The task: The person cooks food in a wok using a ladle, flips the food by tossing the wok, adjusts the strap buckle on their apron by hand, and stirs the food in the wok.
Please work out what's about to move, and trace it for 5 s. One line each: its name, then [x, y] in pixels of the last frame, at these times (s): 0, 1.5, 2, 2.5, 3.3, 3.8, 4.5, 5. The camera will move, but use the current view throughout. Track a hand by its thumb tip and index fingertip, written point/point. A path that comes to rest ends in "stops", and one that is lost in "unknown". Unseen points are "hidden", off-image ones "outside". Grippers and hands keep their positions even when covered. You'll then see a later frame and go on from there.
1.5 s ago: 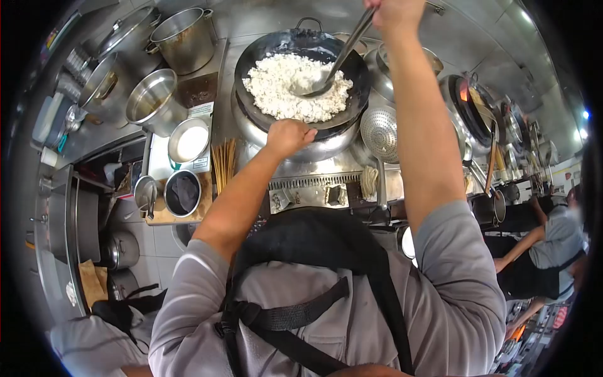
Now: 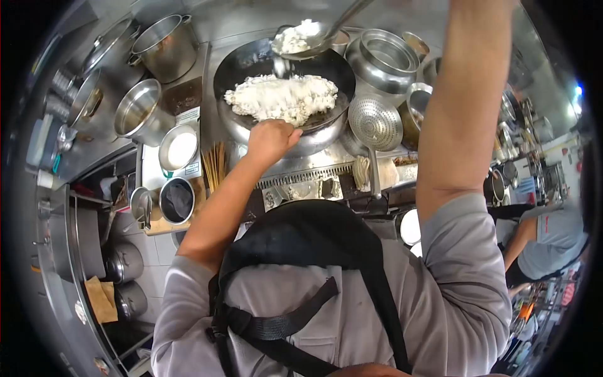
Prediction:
black wok: [285, 85] [279, 77] [278, 74] [270, 77] [278, 78] [314, 81] [298, 82] [294, 97]
long metal ladle with wooden grip: [330, 35] [283, 66] [283, 54] [323, 58] [294, 71] [345, 76] [347, 70] [319, 88]
left hand: [300, 132]/[286, 138] [301, 129]/[286, 132] [300, 132]/[286, 133] [299, 130]/[285, 133] [290, 125]/[280, 126] [84, 111]/[84, 98] [300, 131]/[290, 128] [317, 145]/[301, 153]

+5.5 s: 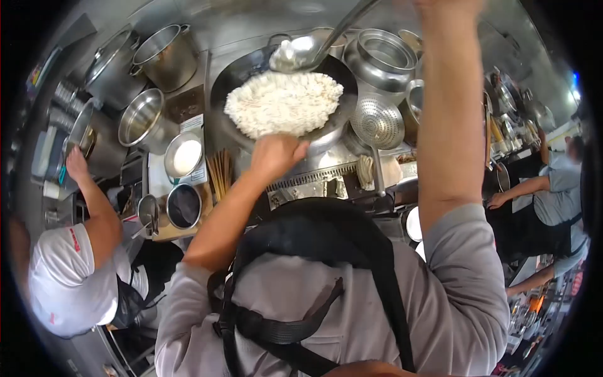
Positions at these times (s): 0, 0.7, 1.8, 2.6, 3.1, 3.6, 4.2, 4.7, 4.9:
black wok: [284, 97] [280, 79] [286, 89] [287, 86] [280, 89] [274, 90] [304, 118] [304, 116] [298, 94]
long metal ladle with wooden grip: [325, 45] [292, 54] [330, 118] [335, 128] [325, 90] [303, 117] [332, 117] [349, 94] [338, 126]
left hand: [310, 149]/[292, 154] [306, 131]/[293, 138] [310, 136]/[295, 144] [308, 130]/[293, 137] [306, 129]/[292, 137] [308, 130]/[296, 136] [316, 184]/[300, 190] [314, 179]/[297, 188] [314, 142]/[298, 149]

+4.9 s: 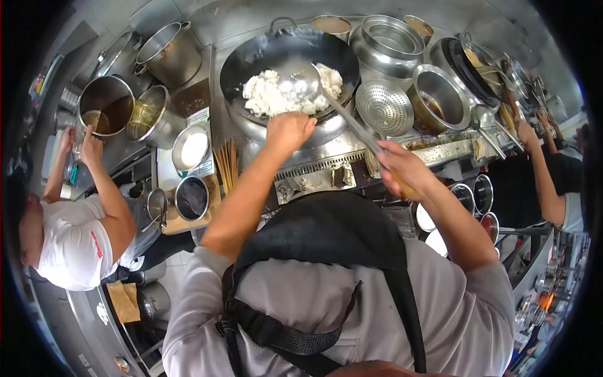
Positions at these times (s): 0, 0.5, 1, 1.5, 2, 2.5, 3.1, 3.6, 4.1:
black wok: [290, 76] [289, 81] [288, 80] [284, 70] [279, 72] [276, 71] [278, 71] stops
long metal ladle with wooden grip: [339, 110] [332, 105] [333, 86] [334, 75] [290, 50] [299, 39] [292, 42] [280, 48] [320, 53]
left hand: [316, 127]/[301, 135] [316, 135]/[301, 143] [317, 148]/[301, 154] [310, 116]/[296, 123] stops
right hand: [380, 154]/[374, 140] [370, 147]/[363, 133] [367, 136]/[361, 126] [411, 74]/[384, 78] outside outside outside outside outside

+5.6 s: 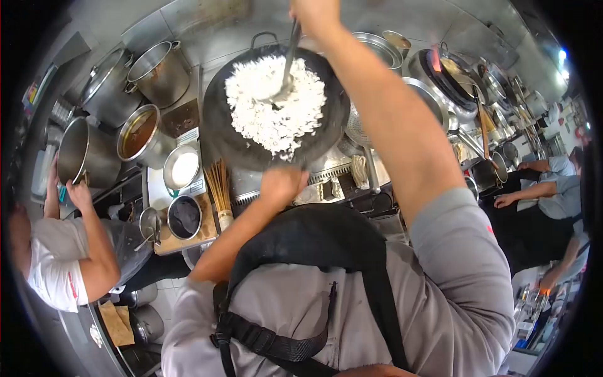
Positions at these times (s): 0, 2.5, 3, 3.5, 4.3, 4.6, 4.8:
black wok: [276, 107] hidden [270, 86] stops
long metal ladle with wooden grip: [286, 74] hidden [268, 61] [281, 54] [260, 50] [291, 43] [311, 43]

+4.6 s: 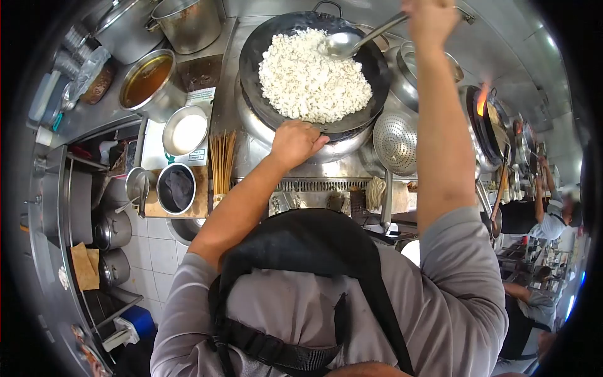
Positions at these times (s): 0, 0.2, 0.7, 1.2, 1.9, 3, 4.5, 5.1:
long metal ladle with wooden grip: [365, 39] [393, 54] [388, 81] [344, 90] [322, 55] [374, 68] [332, 85] [373, 88]
right hand: outside outside [456, 14]/[460, 31] [385, 13]/[399, 27] outside [434, 2]/[437, 15] [351, 7]/[362, 21] [432, 30]/[434, 45]

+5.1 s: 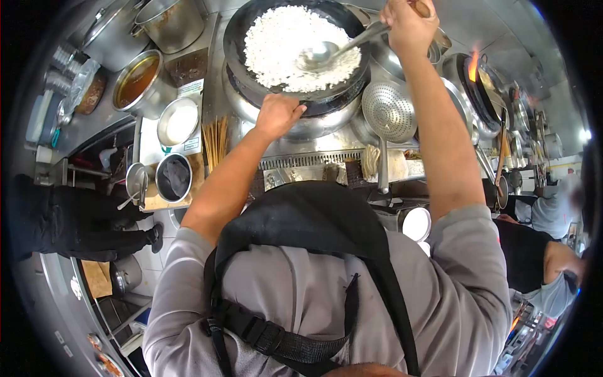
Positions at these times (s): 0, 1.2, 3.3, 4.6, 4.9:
black wok: [297, 47] [297, 62] [296, 51] stops
long metal ladle with wooden grip: [344, 48] [331, 66] outside [331, 41] [292, 26]
left hand: [304, 107]/[292, 112] [326, 131]/[309, 137] [307, 112]/[291, 113] stops

